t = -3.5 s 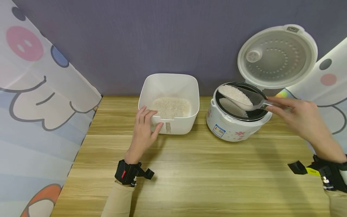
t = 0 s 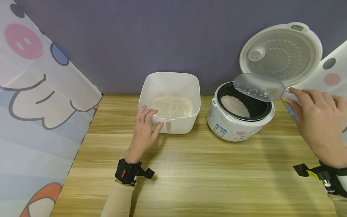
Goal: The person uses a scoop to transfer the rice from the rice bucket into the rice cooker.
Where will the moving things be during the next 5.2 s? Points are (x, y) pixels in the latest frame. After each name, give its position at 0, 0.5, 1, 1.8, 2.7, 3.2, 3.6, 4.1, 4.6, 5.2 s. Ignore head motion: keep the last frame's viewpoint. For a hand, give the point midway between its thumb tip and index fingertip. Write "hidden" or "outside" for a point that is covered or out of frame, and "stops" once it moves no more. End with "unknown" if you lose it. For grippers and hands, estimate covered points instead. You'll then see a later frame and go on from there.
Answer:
clear plastic scoop: (268, 89) (245, 80) (214, 82) (189, 99) (184, 108) (176, 109) (169, 108) (167, 107) (165, 103) (165, 98)
right hand: (297, 91) (270, 81) (234, 78) (200, 87) (190, 108) (183, 110) (178, 108) (175, 110) (177, 110) (178, 102)

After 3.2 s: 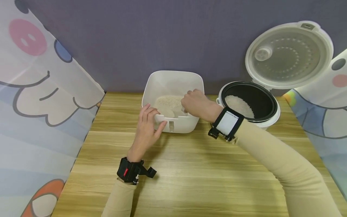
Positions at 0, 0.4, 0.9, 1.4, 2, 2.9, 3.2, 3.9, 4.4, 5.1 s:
clear plastic scoop: (179, 108) (172, 107) (170, 106) (169, 102) (168, 97) (169, 96) (172, 97) (195, 94) (227, 94) (267, 93)
right hand: (187, 109) (181, 107) (179, 110) (180, 109) (181, 101) (182, 100) (186, 99) (214, 97) (249, 98) (291, 101)

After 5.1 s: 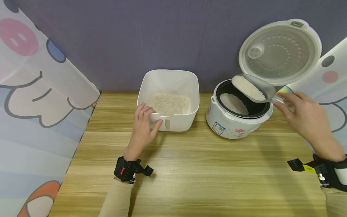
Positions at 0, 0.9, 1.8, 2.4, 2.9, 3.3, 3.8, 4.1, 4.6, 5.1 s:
clear plastic scoop: (260, 90) (268, 88) (265, 90) (260, 86) (233, 84) (203, 87) (190, 96) (187, 102) (185, 107) (182, 112)
left hand: (156, 116) (156, 116) (155, 117) (156, 124) (160, 127) (160, 129) (165, 133) (166, 135) stops
right hand: (283, 98) (293, 96) (291, 99) (282, 97) (254, 93) (223, 88) (203, 91) (198, 95) (197, 99) (196, 106)

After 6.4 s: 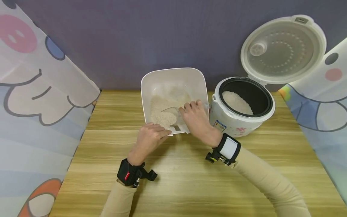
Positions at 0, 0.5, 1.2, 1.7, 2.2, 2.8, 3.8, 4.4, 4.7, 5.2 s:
clear plastic scoop: (171, 115) (170, 115) (171, 116) (172, 113) (175, 108) (183, 103) (234, 91) (258, 94) (262, 93) (265, 91)
right hand: (185, 112) (185, 113) (183, 115) (185, 112) (190, 107) (200, 103) (259, 94) (286, 96) (290, 94) (291, 93)

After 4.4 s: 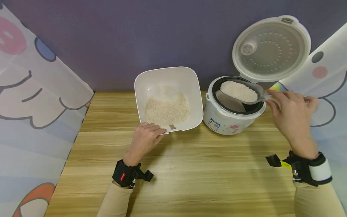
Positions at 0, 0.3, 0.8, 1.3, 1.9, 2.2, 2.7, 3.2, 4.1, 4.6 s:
clear plastic scoop: (249, 92) (253, 91) (255, 89) (256, 87) (254, 83) (248, 81) (212, 91) (187, 104) (181, 107) (178, 112)
right hand: (274, 94) (279, 92) (279, 90) (281, 89) (280, 87) (272, 87) (236, 92) (205, 99) (192, 102) (191, 107)

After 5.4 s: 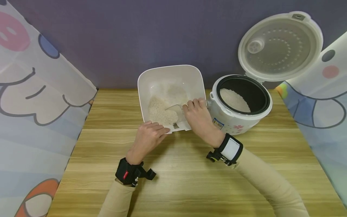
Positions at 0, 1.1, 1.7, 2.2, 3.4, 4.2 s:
clear plastic scoop: (175, 114) (169, 114) (169, 114) (171, 112) (183, 103) (213, 92)
right hand: (190, 109) (180, 112) (182, 111) (184, 110) (201, 102) (237, 93)

